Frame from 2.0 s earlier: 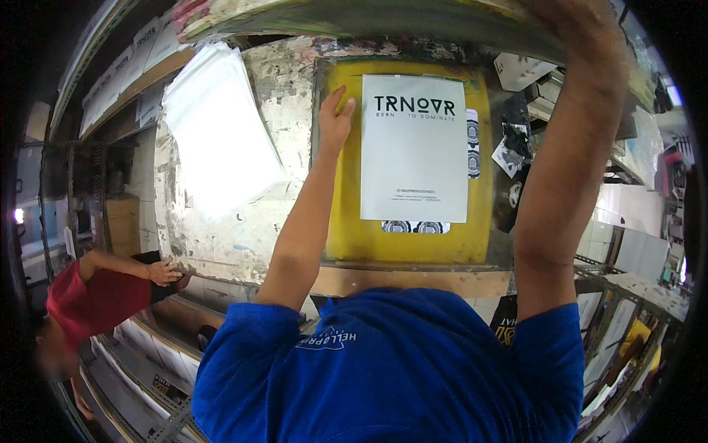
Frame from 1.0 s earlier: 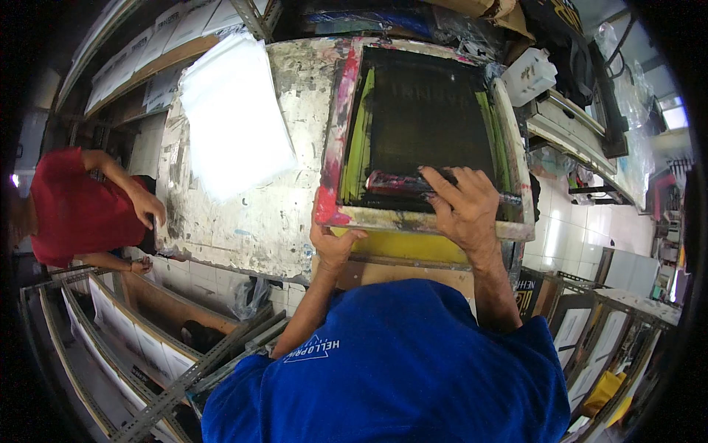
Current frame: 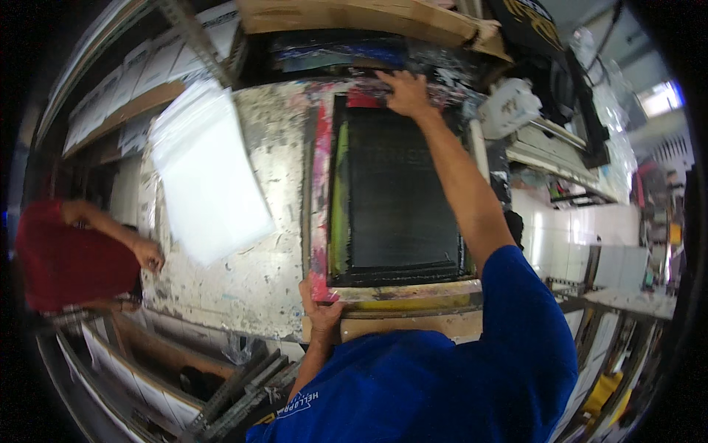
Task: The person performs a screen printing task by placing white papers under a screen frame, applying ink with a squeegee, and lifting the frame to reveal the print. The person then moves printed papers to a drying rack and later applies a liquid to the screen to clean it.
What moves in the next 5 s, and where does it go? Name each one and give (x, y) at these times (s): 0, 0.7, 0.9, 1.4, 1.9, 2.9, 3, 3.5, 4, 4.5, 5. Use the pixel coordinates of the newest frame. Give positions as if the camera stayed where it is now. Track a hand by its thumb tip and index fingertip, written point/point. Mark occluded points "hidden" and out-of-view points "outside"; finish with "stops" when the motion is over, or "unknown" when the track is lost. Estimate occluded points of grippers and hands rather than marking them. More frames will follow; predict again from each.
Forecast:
small ink-blackened wad: hidden (501, 176) (510, 169) (424, 233) (441, 237) (444, 243) (437, 242) (443, 244) (442, 232) (444, 247) (513, 177)
right hand: (387, 98)/(378, 74) (504, 178)/(507, 171) (500, 179)/(503, 163) (423, 239)/(421, 226) (439, 243)/(441, 233) (441, 250)/(440, 238) (435, 249)/(433, 239) (440, 252)/(437, 240) (440, 239)/(437, 227) (445, 254)/(442, 244) (509, 184)/(513, 171)

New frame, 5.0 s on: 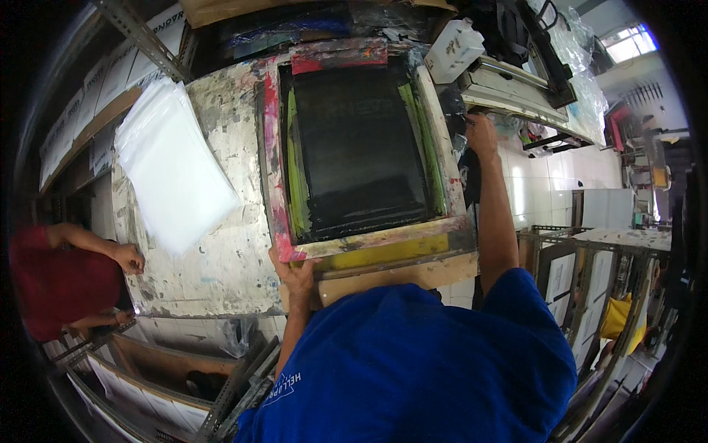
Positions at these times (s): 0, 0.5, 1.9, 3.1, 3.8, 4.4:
wooden screen printing frame: (360, 150) (364, 148) (362, 137) (363, 136) (375, 139) (366, 146)
black rag: (470, 177) (483, 166) hidden hidden (522, 180) (481, 164)
left hand: (317, 257)/(285, 238) (305, 251)/(268, 236) (307, 245)/(238, 213) (305, 245)/(240, 214) (286, 229)/(222, 201) (305, 249)/(247, 223)
right hand: (467, 124)/(469, 110) (480, 175)/(488, 159) (340, 185)/(337, 175) (318, 187)/(315, 183) (511, 164)/(506, 159) (461, 174)/(470, 156)

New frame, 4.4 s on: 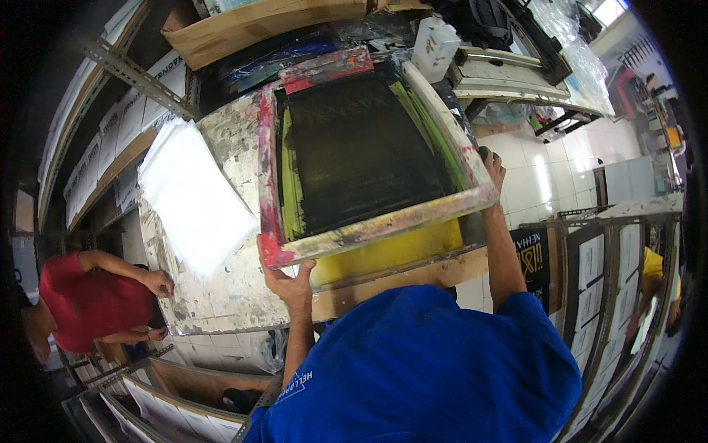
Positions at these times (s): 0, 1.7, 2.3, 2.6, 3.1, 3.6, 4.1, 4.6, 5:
wooden screen printing frame: (363, 155) (354, 156) (350, 155) (349, 156) (349, 156) (352, 157) (349, 152) (324, 102) (281, 65)
red ink-stained squeegee: (326, 69) (352, 150) (369, 218) (363, 194) (327, 100) (329, 85) (369, 216) (288, 93) (283, 57)
white sheet: (386, 219) (386, 219) (386, 219) (386, 219) (386, 219) (386, 219) (386, 219) (386, 219) (364, 167)
black rag: (485, 156) (451, 167) stops
left hand: (316, 257)/(262, 238) (340, 265)/(301, 250) (340, 262)/(302, 245) (338, 264)/(305, 247) (338, 265)/(302, 249) (339, 268)/(302, 252) (330, 262)/(294, 247) (253, 170)/(230, 162) (305, 125)/(294, 115)
right hand: (470, 170)/(476, 150) (383, 153)/(363, 124) (385, 225)/(355, 194) (377, 203)/(354, 174) (345, 104)/(330, 86) (336, 89)/(321, 77) (379, 216)/(355, 198) (333, 99)/(300, 44) (282, 42)/outside

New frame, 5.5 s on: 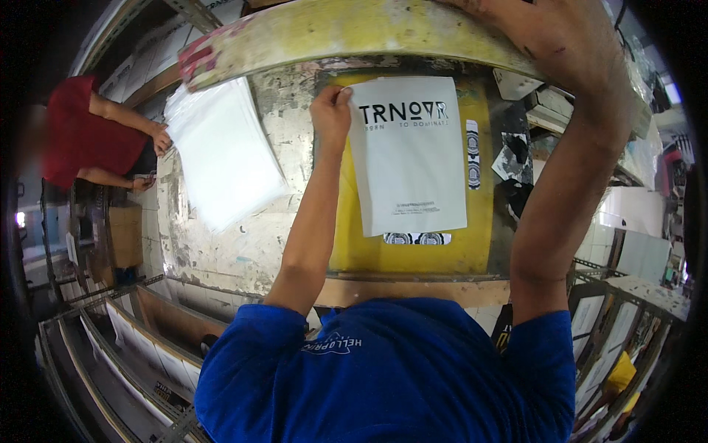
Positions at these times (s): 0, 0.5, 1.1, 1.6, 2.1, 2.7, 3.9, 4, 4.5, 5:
wooden screen printing frame: (404, 31) (391, 36) (403, 31) (387, 22) (372, 21) (419, 25) (424, 50) (409, 48) (401, 152) (409, 149)
red ink-stained squeegee: (454, 0) outside outside outside outside hidden hidden hidden (426, 176) (420, 224)
white sheet: (408, 155) (266, 188) (199, 231) (133, 308) (133, 308) (133, 308) hidden hidden hidden hidden
white sheet: hidden hidden hidden (199, 165) (277, 180) (417, 155) (413, 194) stops
white sheet: hidden hidden hidden hidden (221, 131) (297, 183) (291, 171) (286, 170) (263, 178) (263, 178)
left hand: (350, 92)/(346, 94) (217, 188)/(219, 186) (181, 220)/(170, 228) (258, 166)/(252, 165) (351, 192)/(339, 164) (440, 202)/(444, 170) (348, 182)/(319, 154) (309, 200)/(281, 178) (338, 241)/(268, 183) (360, 253)/(329, 227)
right hand: (440, 1)/outside outside outside outside outside outside outside (440, 1)/outside (445, 191)/(437, 152) (419, 230)/(402, 201)

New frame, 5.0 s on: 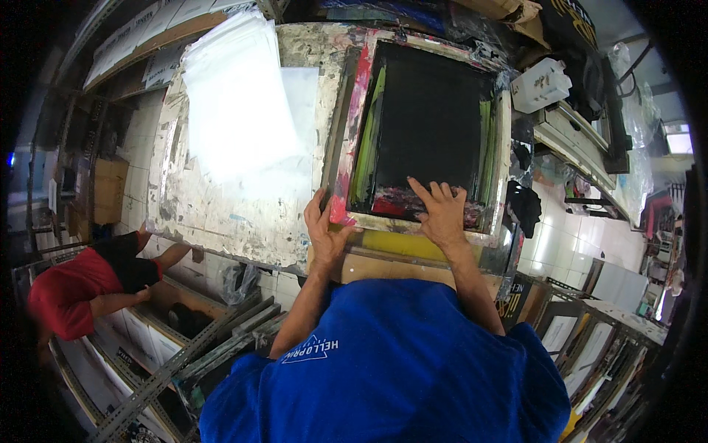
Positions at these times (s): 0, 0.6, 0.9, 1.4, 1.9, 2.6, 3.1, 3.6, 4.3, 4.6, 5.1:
wooden screen printing frame: (426, 135) (421, 138) (422, 138) (428, 133) (462, 105) (533, 33) (513, 8) (481, 5) (475, 2) (476, 5) (504, 20)
red ink-stained squeegee: (426, 207) (439, 92) (442, 54) (447, 90) (489, 120) (492, 20) outside outside outside outside hidden
white sheet: (469, 144) (469, 144) (469, 144) (469, 144) (469, 144) (426, 148) (427, 140) (268, 128) (224, 155) stops
white sheet: (277, 144) (277, 144) (277, 144) (277, 144) (277, 144) (277, 144) (277, 144) (277, 144) (284, 139) (335, 156) (423, 137)
left hand: (360, 229)/(335, 196) (360, 235)/(335, 205) (360, 236)/(334, 205) (361, 234)/(333, 202) (365, 141)/(325, 110) (381, 82)/(371, 68) (366, 70)/(363, 74) (193, 139)/(195, 142) (318, 184)/(314, 177) (374, 191)/(369, 168) (443, 190)/(453, 165)
right hand: (423, 213)/(413, 181) (439, 98)/(431, 67) (437, 61)/(428, 37) (452, 95)/(451, 64) (484, 146)/(487, 88) outside outside outside outside outside outside

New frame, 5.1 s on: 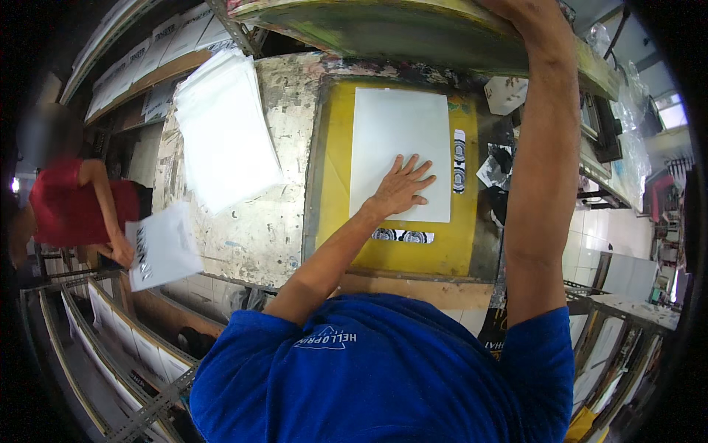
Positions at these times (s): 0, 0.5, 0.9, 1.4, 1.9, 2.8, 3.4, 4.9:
wooden screen printing frame: (426, 28) (428, 38) (437, 50) (432, 48) (395, 147) (393, 158) (396, 154) (402, 16)
red ink-stained squeegee: hidden hidden hidden hidden (398, 201) (412, 102) (414, 88) outside
left hand: (425, 204)/(433, 178) (426, 217)/(436, 190) (390, 203)/(379, 169) (392, 200)/(379, 162) (342, 241)/(313, 204) (342, 253)/(319, 225) (341, 252)/(319, 225) (367, 101)/(362, 98)
right hand: outside outside outside outside (409, 207)/(402, 178) (415, 113)/(401, 82) (411, 92)/(396, 75) outside

